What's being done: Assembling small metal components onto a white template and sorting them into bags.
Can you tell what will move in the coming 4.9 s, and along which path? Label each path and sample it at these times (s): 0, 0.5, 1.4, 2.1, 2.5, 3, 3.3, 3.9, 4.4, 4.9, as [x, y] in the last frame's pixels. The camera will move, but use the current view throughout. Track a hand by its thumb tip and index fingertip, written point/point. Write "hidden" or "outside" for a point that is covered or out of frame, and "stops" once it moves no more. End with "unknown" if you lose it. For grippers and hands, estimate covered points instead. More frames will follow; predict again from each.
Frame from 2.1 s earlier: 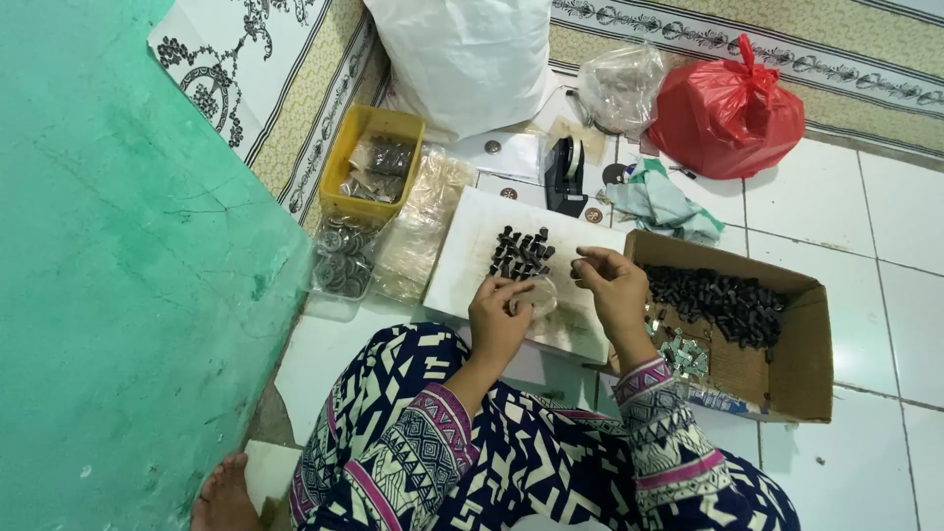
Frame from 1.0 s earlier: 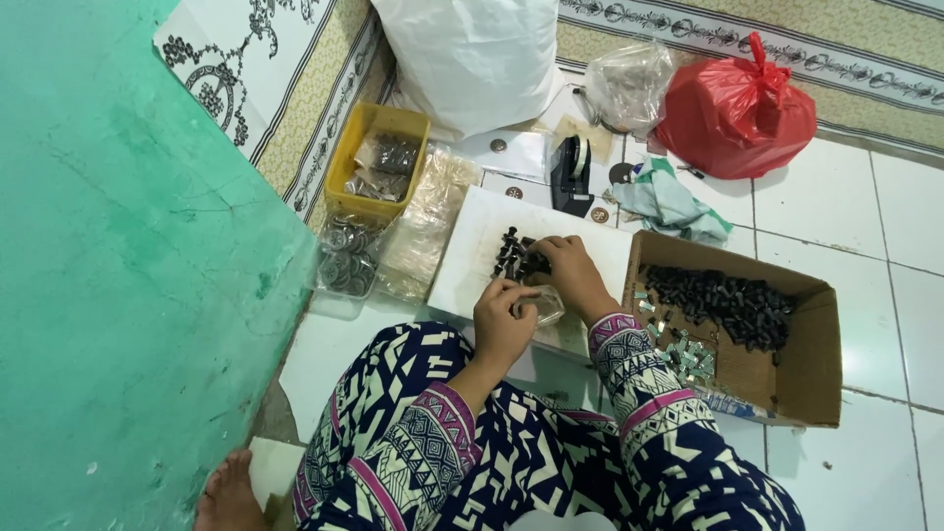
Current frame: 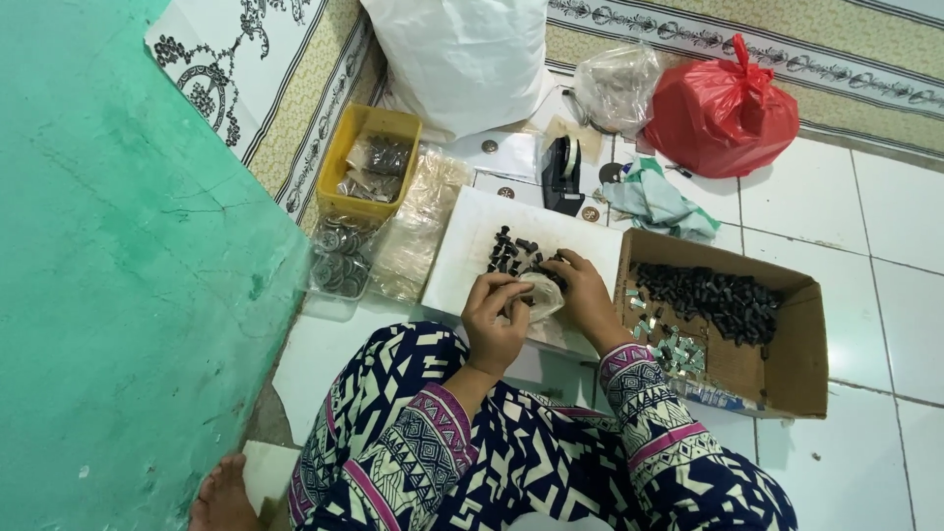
small clear plastic bag: [540, 298] [536, 295] [526, 294] [539, 295] [535, 293] [533, 295] [523, 300] [530, 291] [519, 293] [504, 293]
bunch of small black components: [519, 257] [520, 257] [509, 253] [509, 253] [509, 253] [509, 253] [509, 253] [509, 253] [509, 253] [500, 250]
left hand: [513, 296]/[532, 284] [514, 300]/[526, 283] [517, 300]/[521, 275] [522, 304]/[536, 281] [519, 305]/[528, 281] [508, 300]/[521, 277] [507, 297]/[514, 271] [506, 298]/[517, 274] [498, 292]/[506, 268] [474, 289]/[485, 268]
right hand: [547, 291]/[544, 267] [553, 286]/[552, 278] [528, 280]/[522, 258] [543, 291]/[546, 276] [548, 286]/[549, 276] [566, 266]/[571, 259] [525, 282]/[531, 273] [549, 303]/[552, 292] [528, 289]/[532, 269] [485, 269]/[487, 222]

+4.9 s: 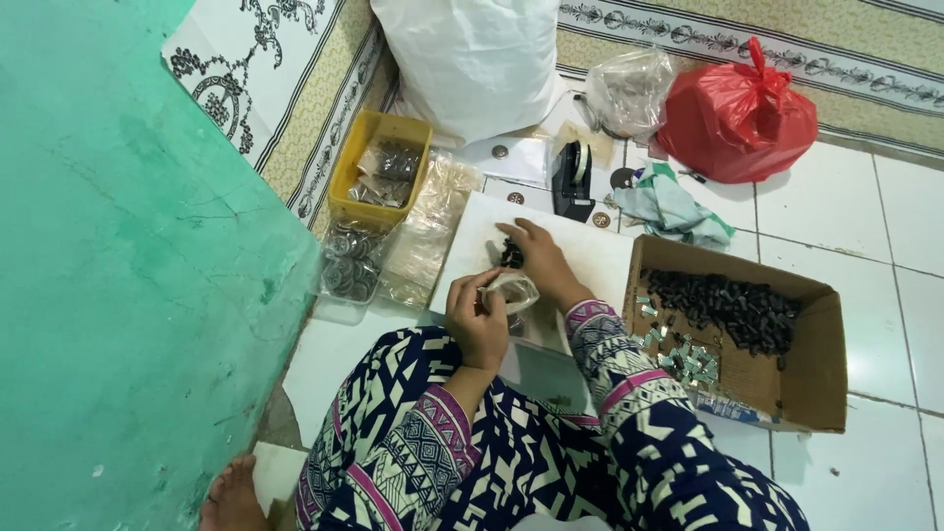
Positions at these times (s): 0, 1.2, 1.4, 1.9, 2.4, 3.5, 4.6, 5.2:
small clear plastic bag: [515, 298] [532, 306] [532, 308] [537, 305] [533, 304] [551, 310] [558, 301] [521, 311]
bunch of small black components: [512, 254] [547, 275] [537, 283] [541, 293] hidden hidden hidden hidden
left hand: [485, 293]/[497, 272] [529, 288]/[523, 281] [522, 289]/[520, 281] [526, 288]/[522, 283] [511, 293]/[512, 285] [539, 297]/[534, 275] [546, 289]/[547, 264] [527, 286]/[516, 250]
right hand: [497, 273]/[499, 226] [540, 293]/[540, 270] [536, 306]/[533, 287] [561, 285]/[566, 260] [547, 287]/[559, 256] [545, 301]/[545, 283] [566, 282]/[569, 272] [532, 300]/[525, 280]

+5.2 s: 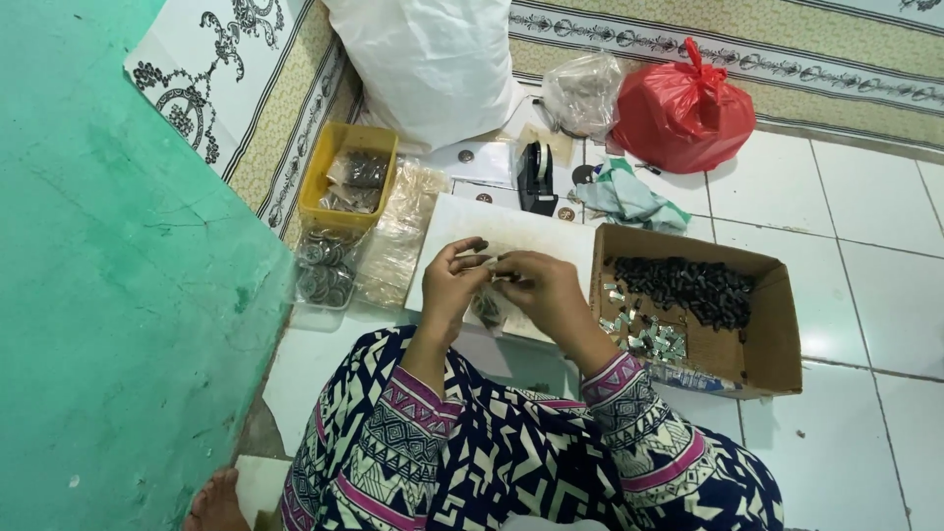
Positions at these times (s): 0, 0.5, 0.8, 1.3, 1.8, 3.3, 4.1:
small clear plastic bag: [488, 296] [495, 288] [509, 286] [507, 287] [493, 277] [508, 281] [509, 283]
left hand: [492, 272]/[481, 241] [479, 270]/[474, 264] [500, 273]/[499, 267] [491, 264]/[488, 258] [466, 252]/[464, 246] [490, 253]/[488, 248] [500, 256]/[498, 255]
right hand: [498, 285]/[489, 267] [523, 306]/[510, 275] [518, 306]/[517, 291] [546, 255]/[548, 235] [524, 232]/[524, 215] [539, 260]/[542, 246] [530, 268]/[534, 247]

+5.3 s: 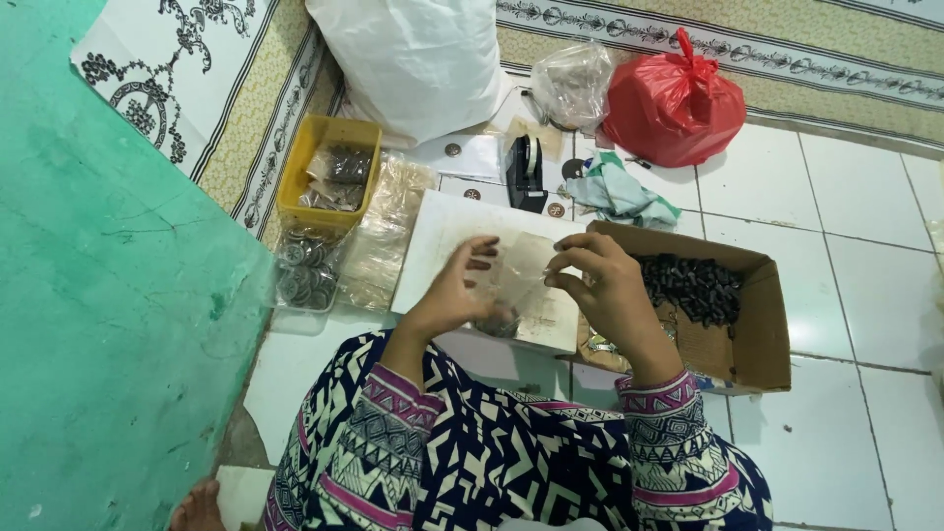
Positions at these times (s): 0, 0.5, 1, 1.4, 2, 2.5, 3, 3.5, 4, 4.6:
left hand: [516, 321]/[494, 245] [529, 302]/[512, 301] [511, 253]/[494, 255] [502, 243]/[495, 238] [482, 249]/[494, 240] [483, 249]/[499, 243] [493, 264]/[491, 241] [495, 262]/[495, 269] [498, 273]/[496, 263] [499, 259]/[493, 250]
right hand: [549, 276]/[549, 273] [567, 242]/[569, 231] [520, 256]/[540, 223] [525, 241]/[543, 215] [537, 248]/[528, 244] [520, 253]/[549, 210] [526, 267]/[534, 225] [529, 274]/[521, 274] [478, 327]/[493, 278] [495, 315]/[504, 271]

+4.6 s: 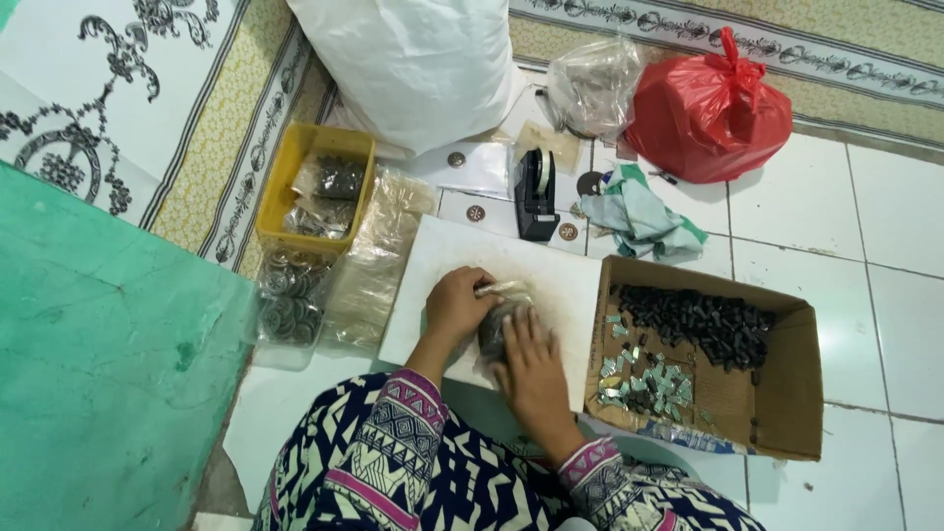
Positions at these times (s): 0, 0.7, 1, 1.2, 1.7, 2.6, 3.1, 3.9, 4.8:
small clear plastic bag: [503, 323] [506, 320] [505, 320] [504, 320] [502, 322] [498, 324] [492, 324] [494, 323] [538, 316]
left hand: [499, 299]/[492, 287] [501, 300]/[495, 289] [502, 299]/[494, 288] [501, 300]/[494, 288] [501, 300]/[493, 288] [503, 305]/[499, 283] [492, 292]/[500, 281] [496, 293]/[495, 285] [529, 299]/[526, 286]
right hand: [492, 365]/[504, 318] [555, 208]/[574, 189] [543, 209]/[569, 188] [550, 201]/[575, 187] [544, 229]/[574, 214] [504, 301]/[550, 259] [504, 308]/[546, 255] [501, 302]/[554, 253] [543, 326]/[588, 269]

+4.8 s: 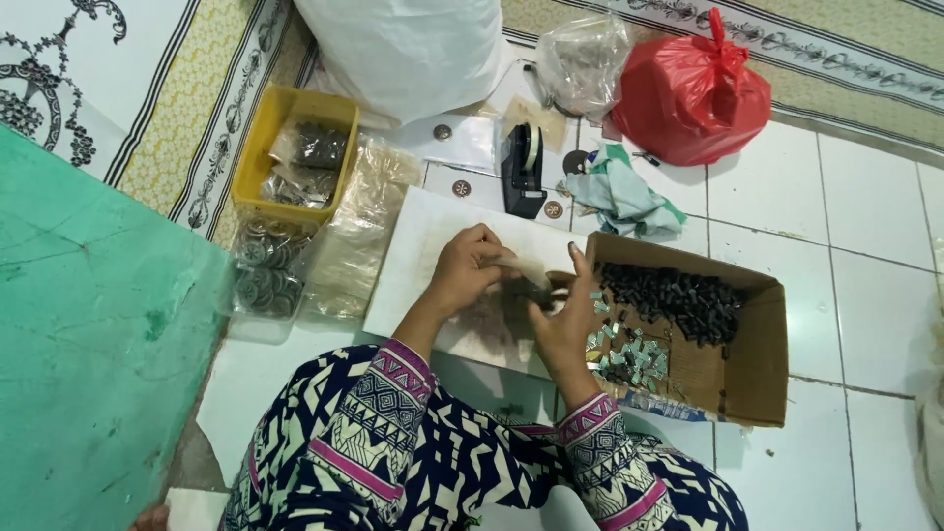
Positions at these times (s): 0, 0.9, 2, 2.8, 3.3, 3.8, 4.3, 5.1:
small clear plastic bag: [528, 288] [528, 296] [516, 262] [295, 186] [296, 176] [294, 193] stops
left hand: [517, 273]/[513, 260] [530, 257]/[520, 267] [519, 274]/[500, 252] [260, 192]/[221, 171] [307, 189]/[305, 180] [554, 298]/[558, 290] [619, 342]/[620, 338] [609, 314]/[618, 309]
right hand: [529, 300]/[576, 244] [552, 296]/[596, 260] [531, 286]/[569, 244] [315, 172]/[315, 117] [312, 182]/[300, 133] [612, 295]/[629, 263] [662, 335]/[664, 319] [637, 321]/[639, 318]

